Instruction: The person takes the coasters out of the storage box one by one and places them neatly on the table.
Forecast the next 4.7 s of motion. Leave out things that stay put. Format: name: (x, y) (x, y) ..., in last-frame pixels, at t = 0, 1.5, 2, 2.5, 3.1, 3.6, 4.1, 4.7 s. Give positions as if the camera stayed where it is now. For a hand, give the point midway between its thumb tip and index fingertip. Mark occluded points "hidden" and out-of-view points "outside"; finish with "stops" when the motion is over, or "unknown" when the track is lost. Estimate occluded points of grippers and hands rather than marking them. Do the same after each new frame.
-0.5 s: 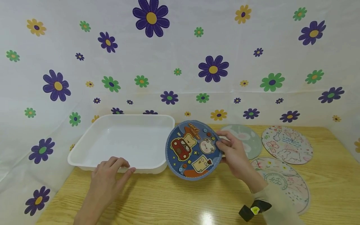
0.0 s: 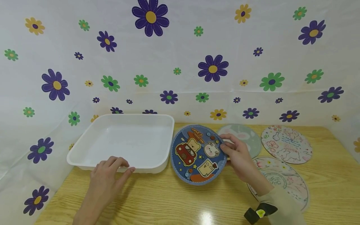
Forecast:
round blue cartoon coaster: (199, 154) (206, 169) (210, 172) (214, 177) (217, 182) (217, 183) (218, 183) hidden
right hand: (211, 140) (215, 148) (218, 151) (223, 156) (228, 165) (230, 168) (231, 169) unknown

